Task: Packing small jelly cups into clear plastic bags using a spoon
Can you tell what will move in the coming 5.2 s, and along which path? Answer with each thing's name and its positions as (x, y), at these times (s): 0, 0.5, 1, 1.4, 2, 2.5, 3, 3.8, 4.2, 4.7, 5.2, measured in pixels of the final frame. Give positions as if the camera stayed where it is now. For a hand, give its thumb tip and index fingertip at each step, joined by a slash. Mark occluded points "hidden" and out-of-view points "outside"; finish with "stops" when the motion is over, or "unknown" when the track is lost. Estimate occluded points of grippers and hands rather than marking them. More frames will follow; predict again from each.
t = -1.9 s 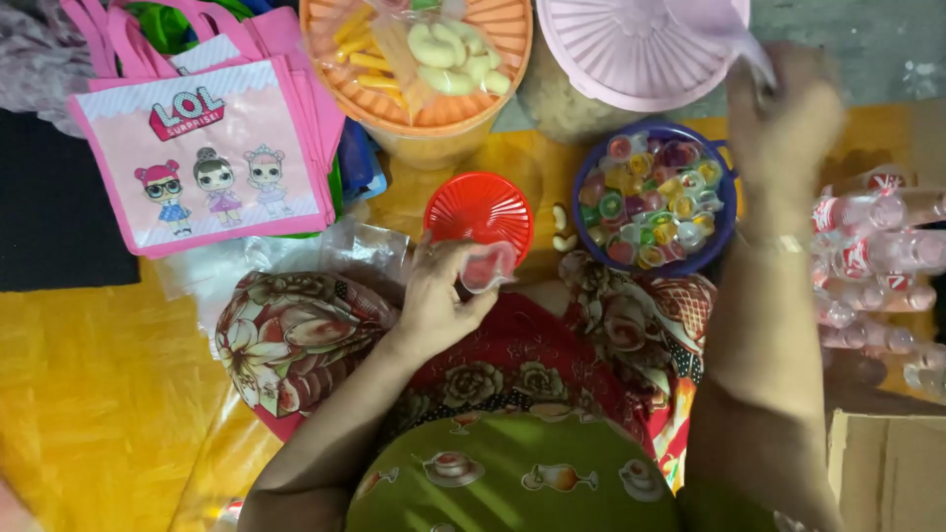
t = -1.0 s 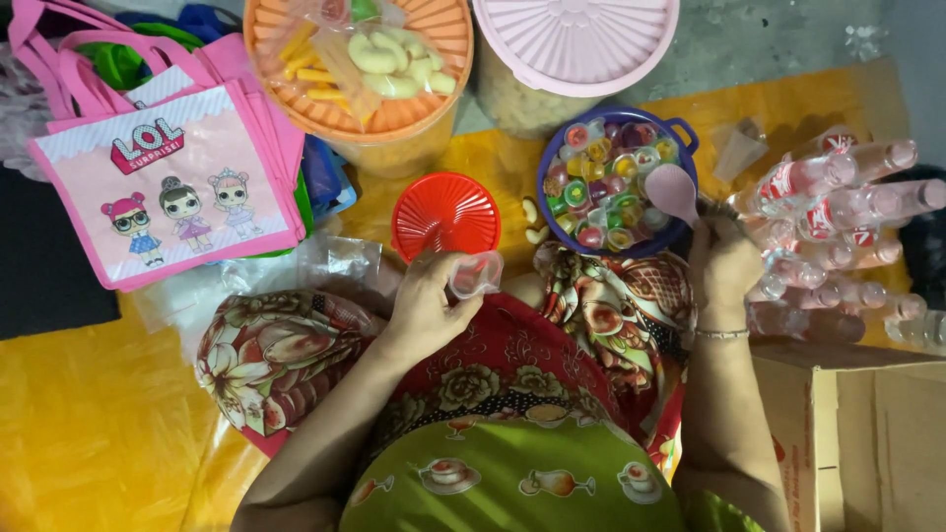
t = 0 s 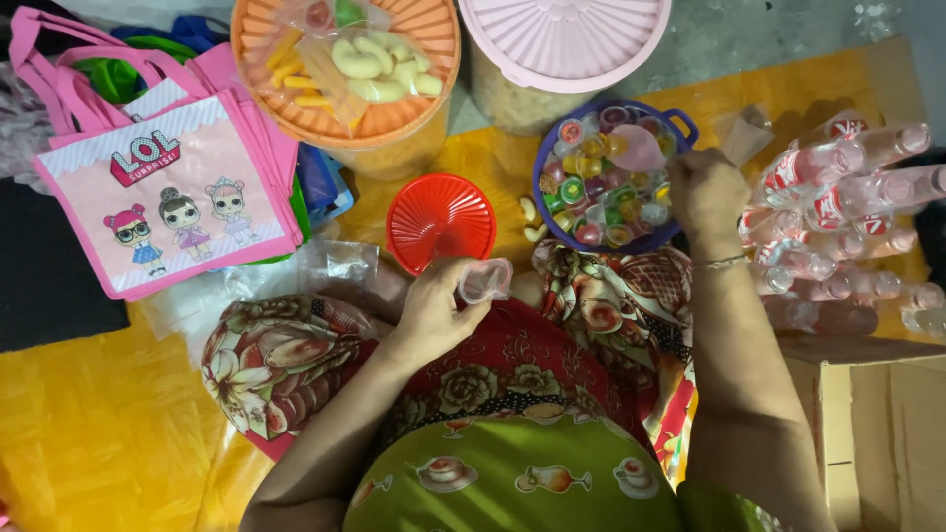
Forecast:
pink plastic rice spoon: (643, 152) (644, 181) (667, 190) (657, 181) (597, 212) (620, 215) (647, 199) (657, 230) (630, 217) (613, 191) (602, 200)
small clear zip bag: (483, 281) (506, 261) (587, 202) (592, 201) (579, 251) (590, 263) (572, 225) (530, 229) (525, 232) (554, 206) (551, 199)
orange jelly cup: (613, 145) (622, 160) (623, 180) (592, 203) (573, 246) hidden hidden hidden hidden hidden hidden
left hand: (489, 297)/(483, 270) (513, 282)/(507, 250) (592, 223)/(584, 198) (599, 225)/(581, 202) (605, 230)/(601, 200) (591, 283)/(605, 248) (578, 278)/(569, 217) (554, 261)/(531, 225) (549, 262)/(529, 232) (581, 229)/(565, 205) (581, 203)/(560, 196)
right hand: (668, 165)/(674, 164) (675, 205)/(673, 202) (718, 208)/(717, 199) (700, 204)/(710, 198) (616, 233)/(621, 229) (628, 231)/(637, 232) (672, 232)/(677, 211) (679, 256)/(686, 252) (653, 239)/(659, 230) (634, 224)/(640, 211) (617, 230)/(623, 223)

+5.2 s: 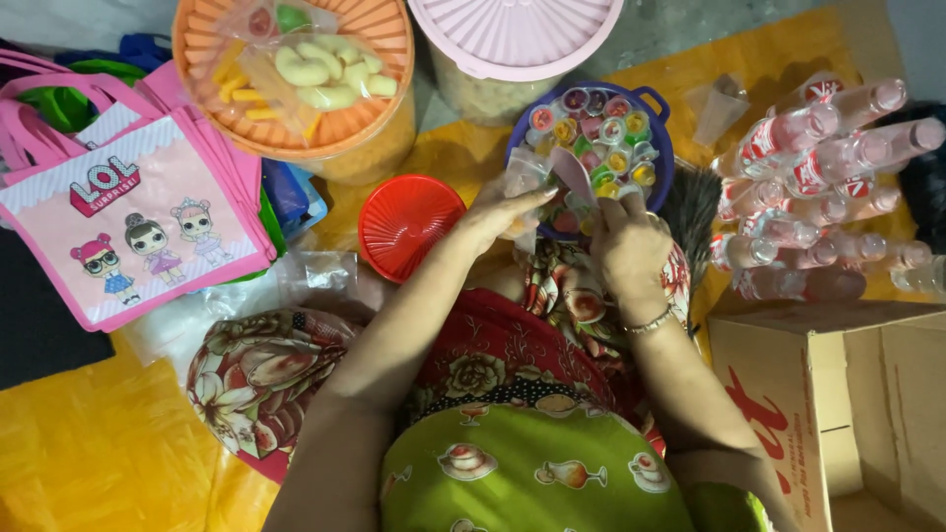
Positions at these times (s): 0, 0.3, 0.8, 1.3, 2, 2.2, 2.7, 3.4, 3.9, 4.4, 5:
pink plastic rice spoon: (576, 182) (578, 181) (581, 202) (574, 193) (650, 183) (654, 178) (656, 155) (593, 163) (590, 195) (577, 197) (554, 199)
small clear zip bag: (525, 185) (531, 183) (558, 182) (531, 175) (546, 189) (566, 189) (587, 178) (581, 228) (572, 235) (563, 250) (553, 248)
orange jelly cup: hidden (523, 218) hidden hidden hidden hidden hidden (543, 242) hidden hidden hidden
green jelly cup: hidden hidden hidden (551, 186) (614, 177) (612, 177) (588, 184) (597, 203) (561, 238) (563, 248) (545, 250)
left hand: (554, 187)/(535, 181) (560, 180)/(541, 174) (588, 191)/(569, 178) (561, 177)/(542, 171) (558, 227)/(562, 185) (571, 227)/(566, 172) (599, 213)/(591, 154) (585, 237)/(597, 154) (556, 242)/(572, 188) (574, 243)/(574, 186) (570, 223)/(573, 197)
right hand: (594, 211)/(600, 203) (598, 215)/(598, 213) (597, 219)/(602, 211) (590, 210)/(590, 202) (709, 205)/(701, 176) (710, 189)/(704, 173) (697, 159)/(711, 156) (634, 187)/(630, 167) (637, 219)/(632, 191) (618, 216)/(617, 196) (599, 208)/(609, 195)

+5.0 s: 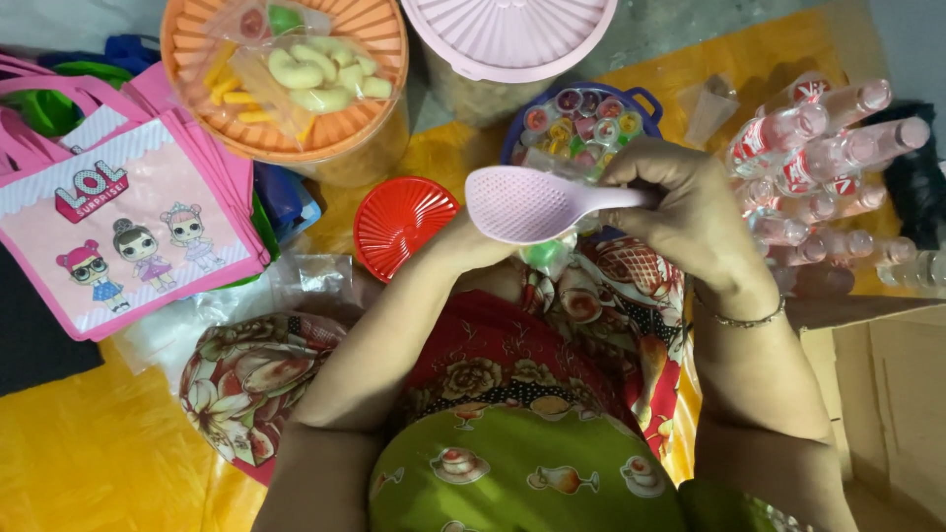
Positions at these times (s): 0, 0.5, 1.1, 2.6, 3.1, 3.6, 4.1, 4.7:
pink plastic rice spoon: (550, 202) (669, 180) (636, 194) (638, 211) (599, 214) (603, 206) (612, 171) (621, 163)
small clear zip bag: (550, 251) (507, 180) (512, 202) (540, 229) (536, 258) (557, 243) (572, 188) (578, 183)
green jelly cup: (541, 253) (508, 227) (512, 244) (523, 260) (527, 278) (543, 265) (555, 206) (555, 205)
white jelly cup: hidden hidden hidden (613, 218) (575, 227) (573, 220) (596, 169) (599, 163)
left hand: (566, 226)/(568, 200) (523, 209)/(523, 189) (531, 191)/(532, 188) (558, 252)/(555, 226) (558, 271)/(567, 244) (586, 220)/(578, 226) (589, 205)/(577, 132) (584, 185)/(575, 164)
right hand: (595, 211)/(605, 199) (694, 199)/(703, 202) (666, 205)/(669, 199) (701, 231)/(690, 201) (646, 216)/(640, 202) (647, 209)/(635, 202) (650, 184)/(650, 171) (661, 177)/(662, 168)

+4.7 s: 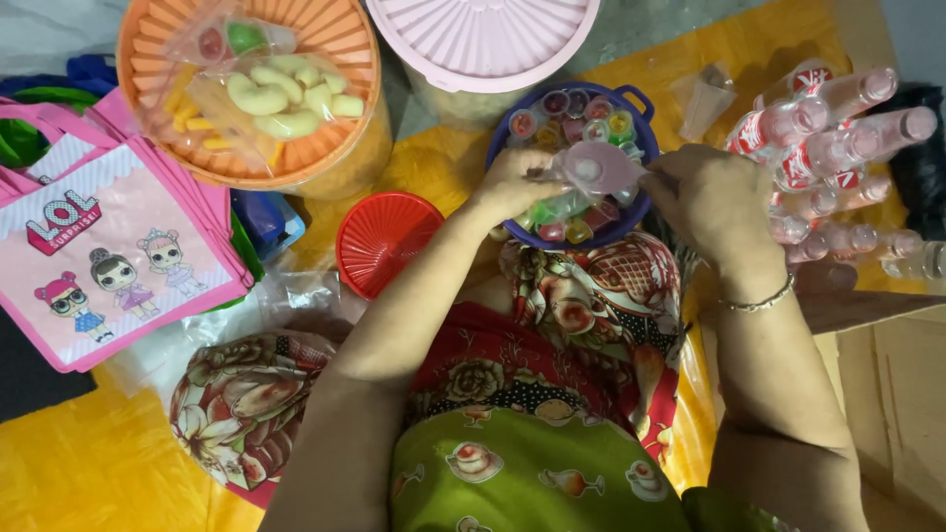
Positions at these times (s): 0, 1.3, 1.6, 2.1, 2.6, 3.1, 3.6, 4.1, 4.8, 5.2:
pink plastic rice spoon: (609, 170) (571, 161) (558, 160) (578, 148) (704, 72) (681, 96) (655, 133) (598, 156) (596, 158) (673, 169)
small clear zip bag: (566, 189) (565, 188) (564, 204) (586, 197) (616, 201) (599, 177) (589, 190) (552, 212) (491, 207) (486, 196)
green jelly cup: (542, 213) (547, 213) (554, 215) (569, 218) (589, 223) (579, 224) (563, 233) (537, 235) (486, 252) (493, 245)
white jelly cup: (585, 170) hidden hidden hidden hidden (580, 204) hidden hidden hidden (468, 219)
left hand: (571, 191)/(562, 169) (566, 194)/(561, 169) (569, 194)/(546, 151) (576, 173)/(570, 158) (569, 259)/(582, 168) (588, 250)/(587, 236) (568, 259)/(561, 235) (570, 263)/(560, 219) (506, 242)/(502, 211) (500, 228)/(496, 204)
right hand: (650, 184)/(651, 174) (570, 191)/(572, 197) (591, 191)/(591, 182) (605, 183)/(605, 179) (660, 173)/(654, 176) (726, 157)/(634, 175) (594, 215)/(601, 209) (562, 225)/(574, 229) (624, 215)/(614, 215) (701, 194)/(704, 199)

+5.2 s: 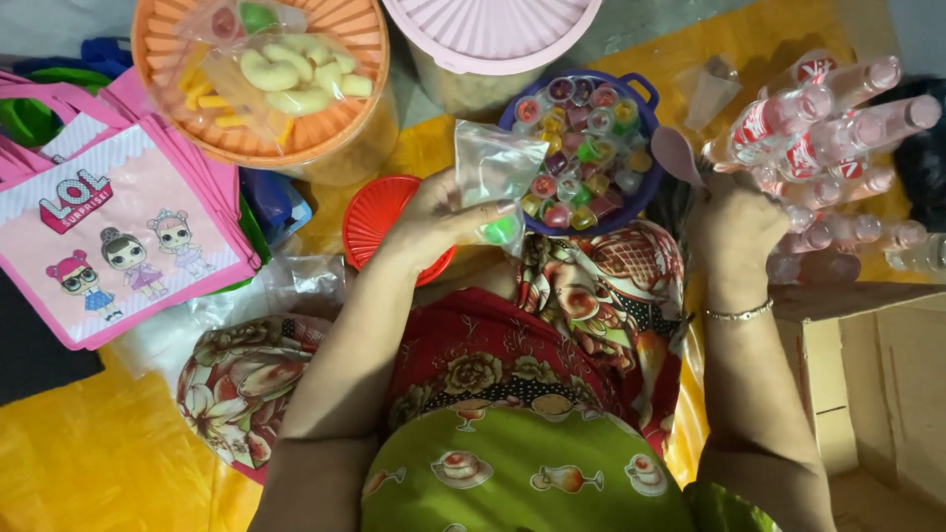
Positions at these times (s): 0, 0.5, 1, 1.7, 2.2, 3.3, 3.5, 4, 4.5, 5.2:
pink plastic rice spoon: (678, 158) (665, 157) (646, 174) (612, 166) (566, 171) (569, 174) (569, 174) (568, 183) (573, 181) (631, 158)
small clear zip bag: (494, 180) (500, 180) (473, 184) (481, 189) (499, 195) (538, 181) (531, 174) (533, 171) (536, 170) (536, 196)
orange jelly cup: hidden hidden hidden hidden (473, 236) (516, 212) (518, 206) (520, 204) (521, 206) hidden
green jelly cup: (500, 229) (504, 230) (492, 230) (496, 238) (505, 232) (542, 209) (542, 200) (544, 197) (544, 201) (517, 231)
left hand: (507, 211)/(503, 189) (510, 221)/(504, 181) (494, 203)/(497, 178) (506, 223)/(511, 173) (505, 198)/(499, 195) (549, 178)/(535, 179) (546, 162)/(536, 171) (547, 162)/(536, 171) (552, 164)/(541, 173) (544, 202)/(544, 186)
right hand: (707, 183)/(709, 188) (664, 144)/(697, 185) (681, 189)/(682, 188) (653, 185)/(654, 180) (597, 193)/(593, 179) (589, 208)/(582, 198) (605, 190)/(595, 172) (599, 195)/(596, 185) (604, 192)/(601, 181) (684, 177)/(680, 156)

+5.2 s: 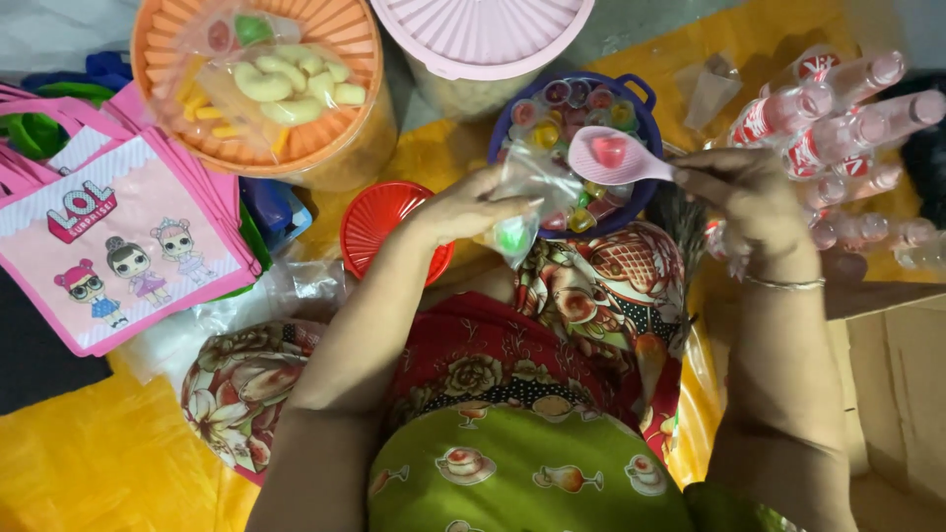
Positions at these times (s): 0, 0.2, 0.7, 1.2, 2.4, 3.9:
pink plastic rice spoon: (625, 160) (646, 165) (613, 209) (620, 196) (594, 206) (586, 209)
small clear zip bag: (529, 199) (536, 217) (529, 235) (529, 228) (528, 228) (520, 235)
green jelly cup: (511, 235) (515, 251) (515, 272) (511, 260) (513, 257) (512, 252)
red jelly cup: (608, 149) (628, 155) (586, 207) (601, 182) (572, 202) (562, 208)
left hand: (537, 206)/(538, 189) (539, 220)/(543, 217) (549, 251)/(560, 226) (536, 240)/(548, 222) (548, 248)/(543, 236) (551, 244)/(559, 220)
right hand: (679, 178)/(675, 157) (713, 180)/(706, 156) (683, 214)/(666, 191) (684, 204)/(670, 181) (651, 212)/(639, 193) (642, 212)/(629, 195)

